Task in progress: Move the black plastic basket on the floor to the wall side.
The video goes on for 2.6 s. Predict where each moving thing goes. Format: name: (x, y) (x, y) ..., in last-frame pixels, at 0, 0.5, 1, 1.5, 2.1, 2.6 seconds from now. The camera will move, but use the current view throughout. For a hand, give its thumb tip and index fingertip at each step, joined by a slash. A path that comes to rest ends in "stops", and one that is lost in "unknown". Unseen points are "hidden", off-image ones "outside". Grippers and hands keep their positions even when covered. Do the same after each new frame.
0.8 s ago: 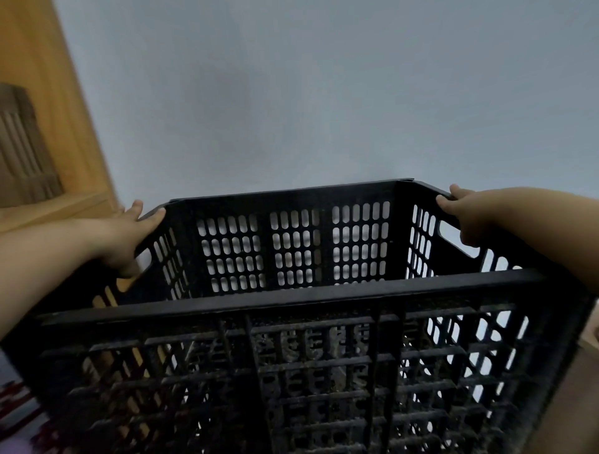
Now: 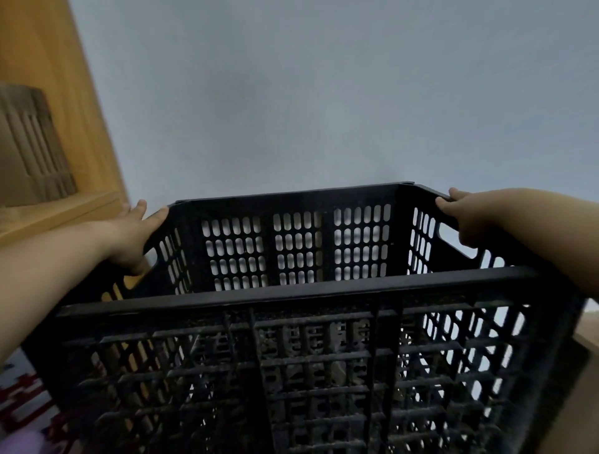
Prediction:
black plastic basket: (304, 314) (305, 319) (300, 311) (307, 322) (307, 306) (306, 297)
right hand: (474, 231)/(439, 191) (479, 248)/(449, 192) (466, 238)/(449, 199) (477, 240)/(457, 194) (472, 231)/(447, 195) (472, 226)/(445, 194)

